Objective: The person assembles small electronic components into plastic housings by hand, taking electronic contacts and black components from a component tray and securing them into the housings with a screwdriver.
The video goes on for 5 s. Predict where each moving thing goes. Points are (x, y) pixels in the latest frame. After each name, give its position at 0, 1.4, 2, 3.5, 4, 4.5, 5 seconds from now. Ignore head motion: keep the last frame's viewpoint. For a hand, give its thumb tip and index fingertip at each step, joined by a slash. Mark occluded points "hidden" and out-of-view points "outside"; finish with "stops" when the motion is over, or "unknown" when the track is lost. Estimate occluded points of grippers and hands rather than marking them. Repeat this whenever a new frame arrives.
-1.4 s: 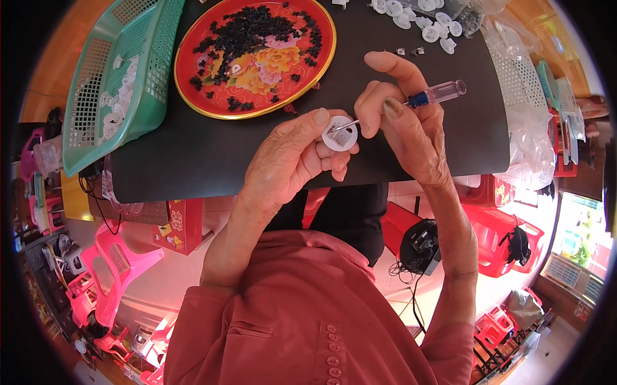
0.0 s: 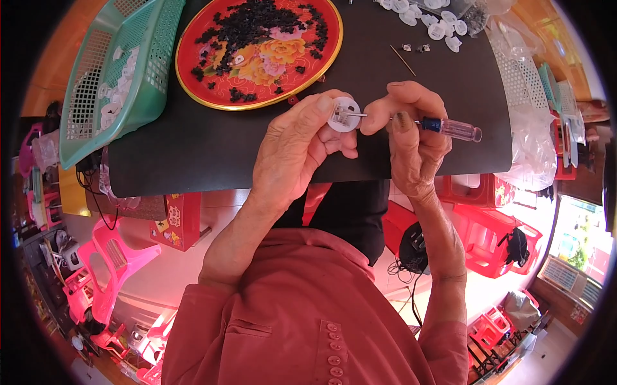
round white plastic housing: (344, 115) (344, 119) (348, 123) (361, 150) (362, 151) (364, 152) (364, 147)
screwdriver with clear and blue handle: (429, 124) (428, 104) (430, 106) (442, 110) (440, 111) (438, 111) (446, 111)
left hand: (316, 98)/(348, 99) (314, 94)/(352, 106) (320, 95)/(354, 107) (344, 120)/(372, 136) (347, 122)/(374, 138) (350, 122)/(376, 140) (349, 120)/(375, 134)
right hand: (398, 113)/(394, 85) (413, 102)/(396, 77) (409, 100)/(394, 77) (419, 108)/(388, 89) (417, 111)/(385, 95) (410, 113)/(383, 101) (421, 109)/(397, 94)

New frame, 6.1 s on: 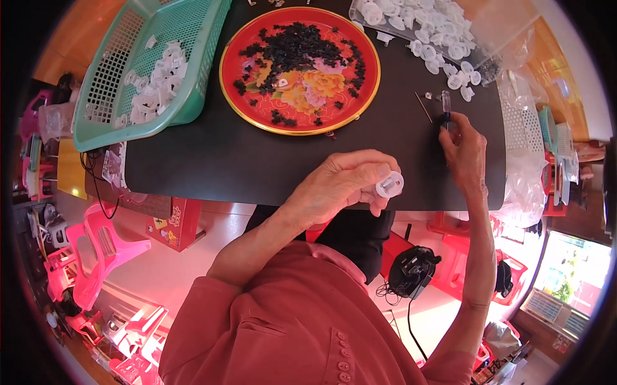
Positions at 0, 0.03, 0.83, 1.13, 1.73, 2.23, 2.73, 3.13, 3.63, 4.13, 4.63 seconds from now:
round white plastic housing: (389, 184) (389, 185) (392, 191) (395, 196) (393, 195) (395, 196) (395, 196) (395, 196) (394, 195) (393, 194) (390, 186)
screwdriver with clear and blue handle: (446, 119) (445, 118) (437, 108) stops
left hand: (381, 164)/(396, 171) (381, 164)/(396, 171) (389, 172)/(399, 189) (396, 182)/(403, 195) (392, 180)/(401, 194) (396, 184)/(403, 196) (395, 184)/(402, 196) (395, 183)/(402, 195) (394, 179)/(403, 192) (390, 180)/(402, 188) (385, 168)/(399, 177)
right hand: (446, 132)/(449, 121) (445, 131)/(448, 119) (295, 119)/(280, 114) (316, 101)/(300, 95) (345, 59)/(342, 54) (318, 97)/(319, 91) (315, 100)/(316, 90) (312, 100)/(308, 90) (311, 102)/(307, 96) stops

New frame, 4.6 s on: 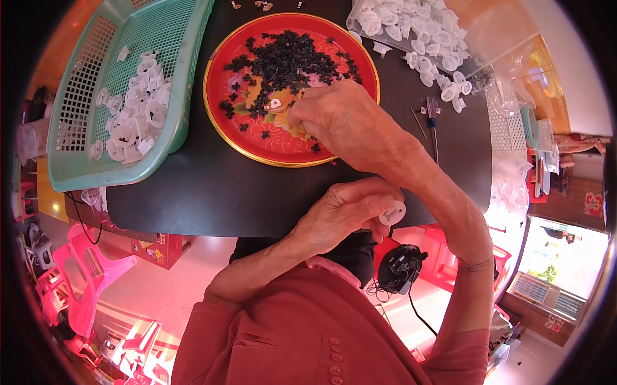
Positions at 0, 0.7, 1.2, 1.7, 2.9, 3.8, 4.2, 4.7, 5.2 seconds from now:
round white plastic housing: (392, 213) (382, 194) (370, 195) hidden hidden (395, 195) stops
small black component: hidden (357, 124) (383, 147) (408, 147) (406, 153) (411, 193) stops
left hand: (389, 197)/(400, 202) (367, 174)/(386, 174) (370, 174)/(379, 163) (360, 166)/(363, 142) (344, 162)/(348, 134) (385, 180)/(399, 178) stops
right hand: (308, 123)/(304, 121) (366, 130)/(366, 120) (391, 155)/(396, 145) (403, 159)/(415, 148) (403, 167)/(414, 155) (423, 194)/(422, 185) (423, 192)/(423, 188) stops

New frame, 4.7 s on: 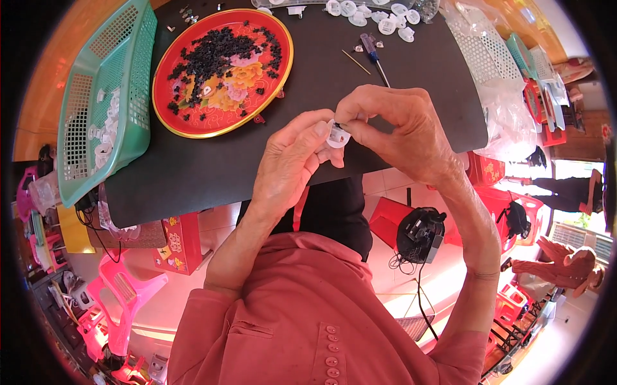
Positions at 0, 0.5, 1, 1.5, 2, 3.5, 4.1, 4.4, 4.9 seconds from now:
round white plastic housing: (337, 135) (340, 133) (336, 132) (331, 128) (337, 130) (346, 149) (347, 148) (348, 150) (342, 139)
small black component: (338, 124) (341, 124) (335, 122) (337, 123) (338, 125) (348, 143) (350, 143) (350, 145) (344, 133)
left hand: (318, 124)/(338, 117) (320, 123)/(339, 115) (315, 120)/(336, 112) (308, 115)/(338, 114) (316, 119)/(342, 120) (333, 133)/(354, 137) (333, 134)/(352, 135) (335, 135)/(355, 137) (327, 127)/(346, 126)
right hand: (355, 121)/(351, 117) (361, 121)/(353, 121) (353, 120)/(347, 117) (356, 134)/(336, 116) (364, 130)/(349, 112) (361, 158)/(362, 136) (363, 155)/(365, 133) (361, 160)/(363, 136) (365, 153)/(360, 135)

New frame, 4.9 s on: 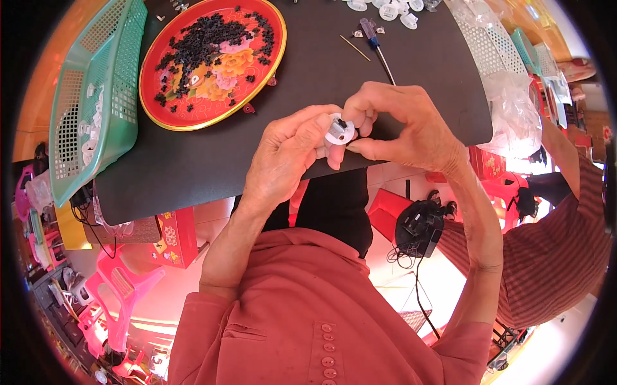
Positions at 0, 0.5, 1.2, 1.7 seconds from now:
right hand: (363, 145)/(358, 126) (358, 144)/(346, 116) (356, 141)/(346, 117) (353, 135)/(344, 120)

